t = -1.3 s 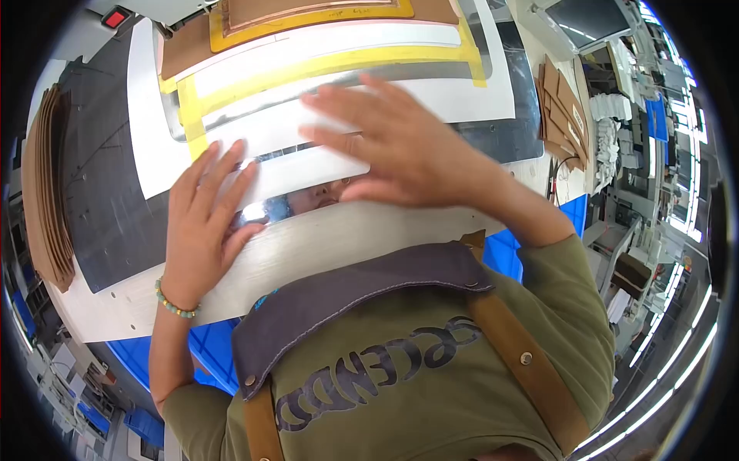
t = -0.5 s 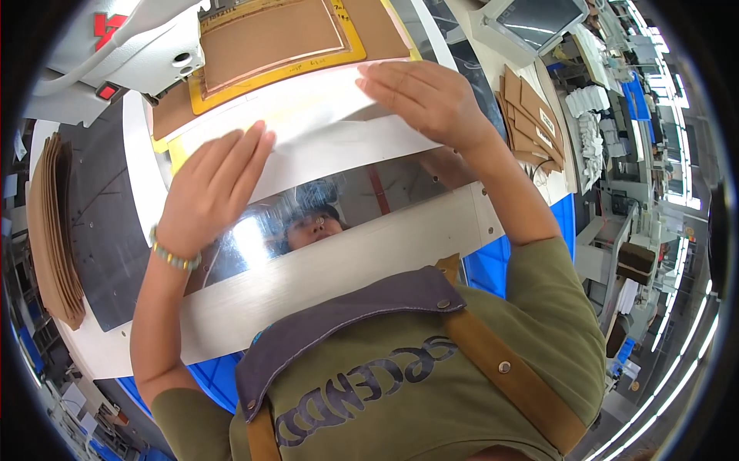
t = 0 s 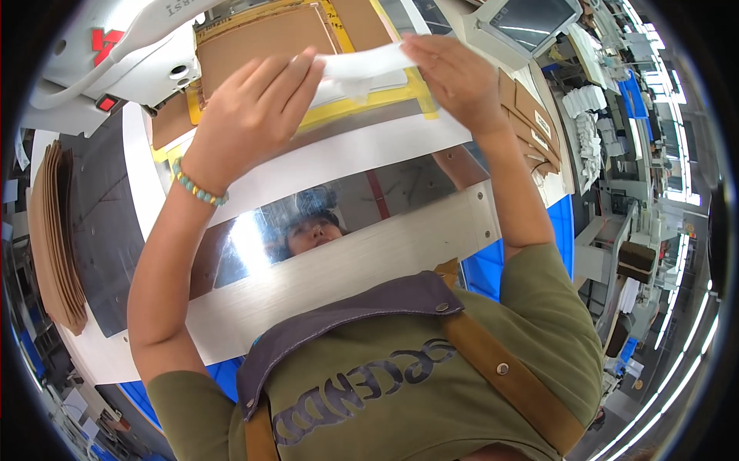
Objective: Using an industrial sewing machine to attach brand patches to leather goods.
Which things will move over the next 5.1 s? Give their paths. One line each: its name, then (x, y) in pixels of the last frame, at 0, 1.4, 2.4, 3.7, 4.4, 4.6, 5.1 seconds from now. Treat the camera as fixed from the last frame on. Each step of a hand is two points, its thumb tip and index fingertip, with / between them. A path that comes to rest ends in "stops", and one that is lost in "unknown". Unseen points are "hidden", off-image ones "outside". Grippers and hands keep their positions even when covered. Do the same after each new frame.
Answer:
white paper strip: (360, 63) (315, 98) (301, 105) (278, 118) (280, 119) (293, 112) (293, 112)
left hand: (290, 89)/(323, 54) (241, 139)/(258, 106) (229, 157)/(212, 121) (229, 146)/(215, 126) (200, 144)/(190, 131) (198, 142)/(197, 123) (222, 137)/(220, 92)
right hand: (423, 60)/(405, 47) (401, 122)/(393, 115) (393, 104)/(399, 66) (346, 93)/(347, 78) (324, 71)/(322, 56) (448, 18)/(444, 5) (573, 103)/(575, 97)

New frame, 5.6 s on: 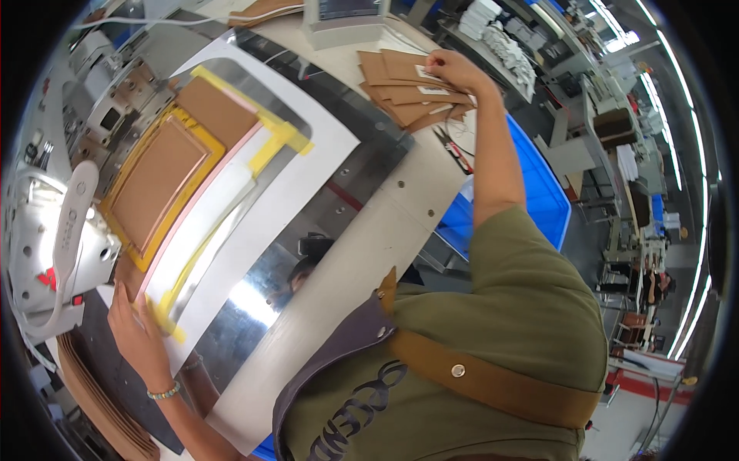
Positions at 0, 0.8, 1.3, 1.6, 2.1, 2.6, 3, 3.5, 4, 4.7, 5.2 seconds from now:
brown pocket patch with white brand label: (419, 69) (151, 191) (157, 183) (157, 186) (157, 186) (157, 171) (159, 166) (161, 162) (161, 157) (176, 188) (195, 211)
left hand: (140, 300)/(120, 284) (125, 268)/(122, 258) (134, 248)/(132, 218) (134, 242)/(131, 214) (132, 231)/(127, 208) (120, 260)/(116, 246) (129, 242)/(122, 213) (123, 225)/(118, 202) (123, 223)/(113, 195) (127, 250)/(120, 237) (140, 298)/(136, 286)
right hand: (427, 71)/(428, 70) (148, 172)/(144, 172) (155, 176)/(152, 178) (157, 178)/(154, 181) (152, 188)/(149, 189) (157, 218)/(145, 242) (162, 211)/(147, 236) (160, 216)/(148, 235) (160, 215)/(149, 232) (152, 211)/(144, 219) (168, 231)/(157, 239)

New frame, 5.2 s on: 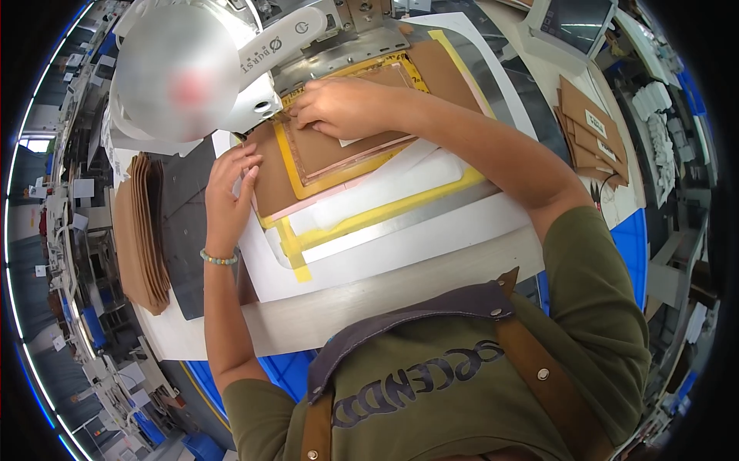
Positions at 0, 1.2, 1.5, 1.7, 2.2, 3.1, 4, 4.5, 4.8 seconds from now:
brown pocket patch with white brand label: (352, 124) (359, 127) (361, 123) (358, 123) (353, 126) (344, 129) (278, 155) (255, 172) (257, 171)
left hand: (254, 170)/(256, 158) (347, 180)/(345, 144) (347, 166)/(348, 131) (348, 161)/(347, 125) (344, 159)/(338, 125) (348, 160)/(339, 128) (325, 157)/(321, 127) (301, 156)/(302, 131) (263, 170)/(265, 146)
right hand: (319, 127)/(303, 128) (416, 114)/(403, 90) (411, 115)/(400, 89) (407, 111)/(398, 88) (421, 104)/(397, 89) (412, 113)/(389, 95) (352, 128)/(334, 114) (324, 146)/(314, 129) (351, 135)/(341, 120)

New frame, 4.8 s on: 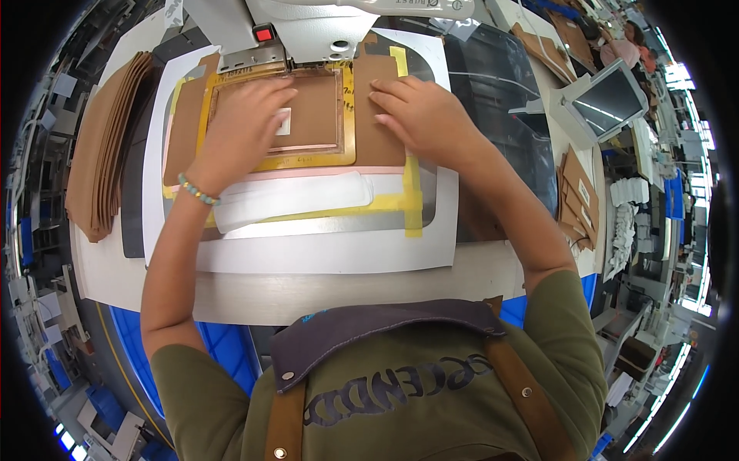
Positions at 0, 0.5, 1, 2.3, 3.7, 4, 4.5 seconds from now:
white paper strip: (291, 197) (291, 197) (291, 197) (291, 197) (354, 131) (380, 127) (380, 122)
large brown panel: (281, 115) (281, 115) (281, 115) (281, 115) (356, 62) (389, 59) (253, 76)
brown pocket patch with white brand label: (281, 112) (274, 110) (275, 105) (275, 68) (358, 56) (395, 56) (250, 67)
left hand: (276, 116)/(289, 92) (294, 163)/(317, 133) (298, 165)/(320, 131) (306, 95)/(313, 75) (256, 77)/(251, 66) (288, 73)/(275, 68) (161, 89)/(160, 72)
right hand: (381, 117)/(377, 99) (353, 115)/(331, 101) (359, 118)/(333, 102) (413, 95)/(401, 81) (361, 140)/(358, 116) (379, 132)/(384, 112) (379, 126)/(386, 117)

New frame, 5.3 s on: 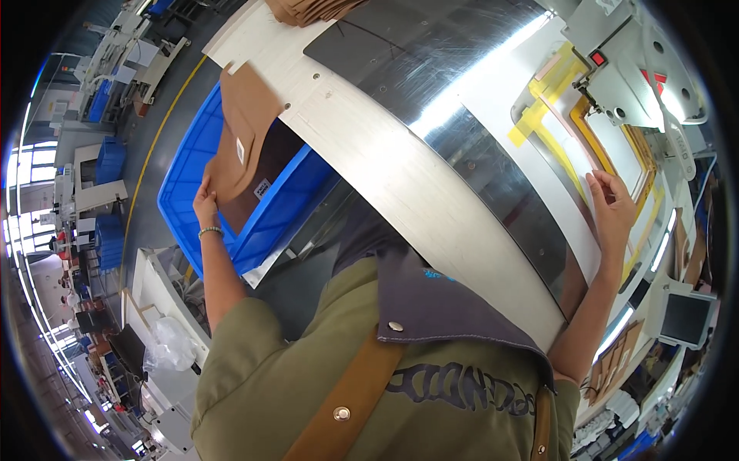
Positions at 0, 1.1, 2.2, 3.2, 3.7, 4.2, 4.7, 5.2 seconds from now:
white paper strip: (580, 167) (601, 197) stops
left hand: (214, 190)/(209, 173) (266, 52)/(265, 40) (552, 145)/(562, 114) (547, 134)/(561, 111) (551, 135)/(562, 111) (552, 141)/(563, 117) outside outside
right hand: (594, 178)/(597, 173) (605, 183)/(604, 179) (603, 152)/(603, 153) (627, 205)/(624, 203) (635, 193)/(634, 200) (595, 124)/(582, 113) (648, 206)/(644, 195) (644, 206)/(639, 196)

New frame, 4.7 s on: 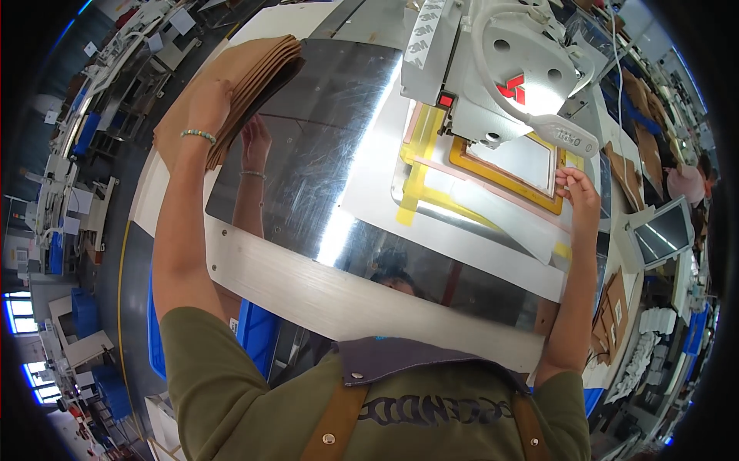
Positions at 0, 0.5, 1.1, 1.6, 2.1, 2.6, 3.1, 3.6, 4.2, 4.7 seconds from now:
large brown panel: (214, 92) (205, 95) (310, 110) (308, 122) (354, 146) (361, 141) (504, 155) (519, 160) (518, 158) (514, 154)
left hand: (230, 89)/(229, 86) (222, 79)/(222, 78) (298, 155)/(297, 150) (223, 123)/(221, 107) (252, 142)/(248, 117) (252, 191)/(270, 172) (379, 152)/(405, 141) (405, 171)/(427, 151) (405, 176)/(423, 148) (411, 182)/(428, 155)
right hand: (569, 175)/(560, 167) (565, 178)/(555, 171) (465, 212)/(451, 197) (398, 169)/(385, 152) (420, 185)/(417, 179) (444, 193)/(442, 192) (551, 232)/(550, 226) (560, 241)/(573, 223) stops

